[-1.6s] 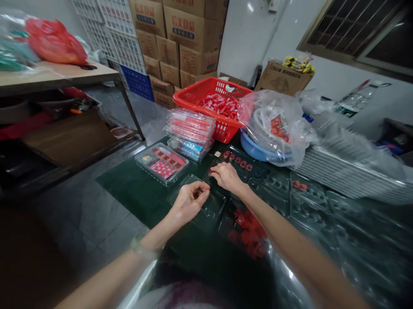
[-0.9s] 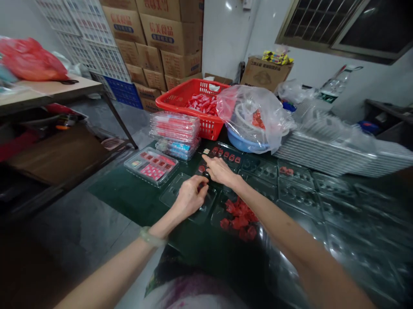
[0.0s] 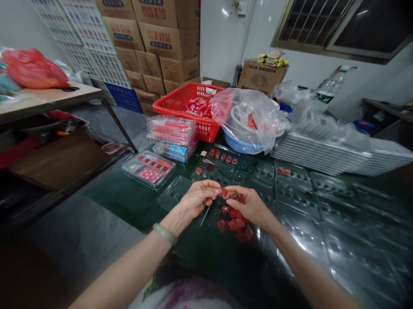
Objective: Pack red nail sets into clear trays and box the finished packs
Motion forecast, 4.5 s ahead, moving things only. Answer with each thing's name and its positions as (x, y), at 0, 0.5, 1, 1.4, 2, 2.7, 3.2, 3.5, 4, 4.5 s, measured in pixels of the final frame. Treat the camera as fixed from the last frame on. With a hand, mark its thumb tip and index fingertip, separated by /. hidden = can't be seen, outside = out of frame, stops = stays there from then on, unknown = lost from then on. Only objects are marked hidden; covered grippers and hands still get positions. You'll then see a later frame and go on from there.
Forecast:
red artificial nail: (223, 192) (212, 185) (202, 170) (201, 170) (202, 171) (205, 173) stops
red artificial nail: hidden hidden hidden hidden hidden hidden (227, 199) (222, 196) (217, 186) (212, 176)
left hand: (222, 191)/(221, 188) (209, 182)/(209, 178) (200, 171)/(201, 170) (198, 172)/(203, 170) (197, 172)/(203, 169) (218, 197)/(221, 194) (228, 198)/(227, 200) (224, 193)/(221, 196) (218, 191)/(219, 190) (198, 188)/(199, 185)
right hand: (228, 201)/(222, 190) (217, 186)/(216, 185) (205, 172)/(205, 171) (203, 174)/(204, 175) (205, 175)/(205, 173) (234, 198)/(229, 192) (230, 206)/(225, 197) (224, 200)/(220, 199) (218, 190)/(214, 188) (214, 176)/(213, 177)

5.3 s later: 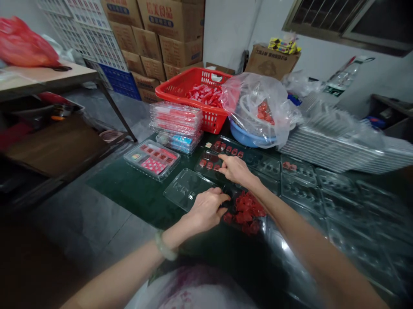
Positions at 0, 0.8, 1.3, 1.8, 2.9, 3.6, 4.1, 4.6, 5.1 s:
red artificial nail: hidden (230, 208) (234, 180) (222, 171) stops
left hand: (225, 207)/(231, 201) (230, 204)/(230, 210) (228, 200)/(231, 202) (216, 200)/(218, 204) (240, 200)/(240, 196) (241, 208)/(239, 202) (242, 213)/(234, 217) (236, 201)/(235, 207) (237, 192)/(236, 198)
right hand: (220, 169)/(217, 159) (232, 214)/(228, 200) (234, 185)/(232, 178) (221, 172)/(222, 172) (246, 204)/(244, 193) (242, 205)/(237, 207) (235, 207)/(236, 213) (242, 205)/(240, 207) (239, 203)/(236, 201)

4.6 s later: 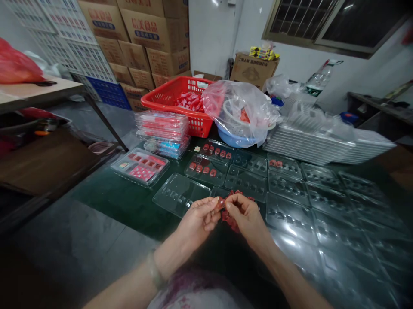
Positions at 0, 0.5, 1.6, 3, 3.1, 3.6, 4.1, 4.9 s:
red artificial nail: (221, 203) (220, 199) (219, 175) stops
red artificial nail: hidden hidden hidden (205, 198) (200, 197) (190, 206) (189, 207) (180, 209)
left hand: (220, 200)/(220, 206) (222, 191)/(221, 198) (202, 199)/(203, 195) (207, 201)/(204, 196) (199, 200)/(199, 200) (187, 204)/(189, 207) (186, 206)/(185, 210) (176, 204)/(175, 213)
right hand: (227, 204)/(226, 206) (224, 202)/(221, 200) (223, 177)/(219, 171) (209, 200)/(206, 199) (202, 201)/(201, 199) (192, 204)/(192, 204) (187, 211)/(189, 205) (183, 210)/(183, 205)

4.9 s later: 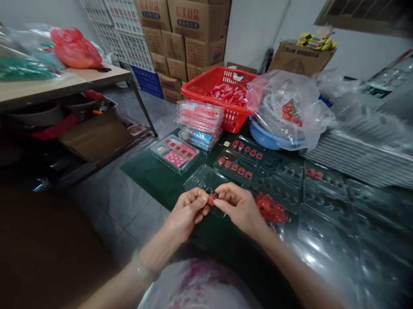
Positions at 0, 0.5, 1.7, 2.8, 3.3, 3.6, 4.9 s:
red artificial nail: (212, 199) (195, 194) (195, 179) stops
red artificial nail: hidden hidden hidden (230, 209) (208, 196) (200, 186) (201, 183)
left hand: (211, 193)/(208, 202) (191, 190)/(193, 191) (230, 212)/(234, 212) (228, 204)/(231, 213) (206, 194)/(209, 196) (190, 195)/(192, 193) (223, 215)/(223, 210)
right hand: (216, 201)/(216, 196) (200, 193)/(203, 193) (261, 213)/(258, 211) (235, 207)/(239, 203) (211, 200)/(208, 198) (203, 186)/(203, 184) (240, 182)/(237, 173)

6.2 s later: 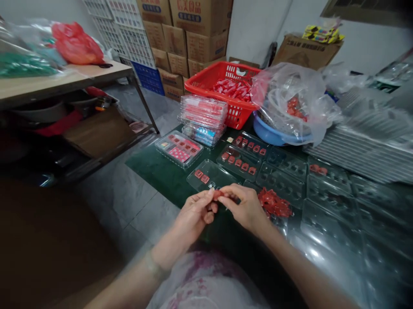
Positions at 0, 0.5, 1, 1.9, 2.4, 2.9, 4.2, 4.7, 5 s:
red artificial nail: (217, 195) (210, 183) (210, 184) (210, 184) (210, 184) (210, 184) (210, 184) hidden hidden
red artificial nail: hidden hidden (268, 223) (217, 194) (215, 192) stops
red artificial nail: hidden hidden hidden hidden hidden (274, 221) (279, 190) (300, 172) (299, 163)
left hand: (215, 192)/(219, 196) (214, 199)/(213, 197) (266, 222)/(266, 224) (211, 193)/(209, 190) (206, 196)/(204, 191) (259, 216)/(265, 214) (274, 193)/(276, 202) (298, 177)/(293, 175) (296, 170)/(293, 169)
right hand: (221, 197)/(218, 195) (210, 185)/(210, 186) (275, 231)/(270, 224) (221, 196)/(219, 197) (216, 193)/(214, 193) (283, 225)/(274, 219) (276, 194)/(270, 197) (300, 176)/(297, 174) (299, 171)/(296, 163)

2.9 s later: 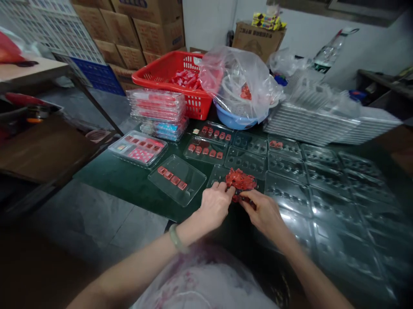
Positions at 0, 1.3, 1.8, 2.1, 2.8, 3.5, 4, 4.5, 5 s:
red artificial nail: (236, 198) (232, 171) (248, 150) (248, 143) (237, 136) stops
red artificial nail: hidden hidden hidden hidden hidden (252, 149) (252, 139) (250, 134) (244, 139)
left hand: (226, 198)/(232, 195) (230, 173)/(233, 181) (251, 155)/(248, 154) (250, 149)/(249, 149) (238, 159)/(241, 159) (249, 149)/(243, 152) (252, 141)/(250, 143) (244, 133)/(246, 135) (230, 167)/(235, 166)
right hand: (246, 200)/(239, 197) (235, 174)/(231, 178) (252, 154)/(250, 153) (251, 149)/(248, 143) (236, 139)/(237, 139) (249, 158)/(247, 151) (253, 143)/(250, 143) (251, 136)/(249, 134) (243, 141)/(242, 141)

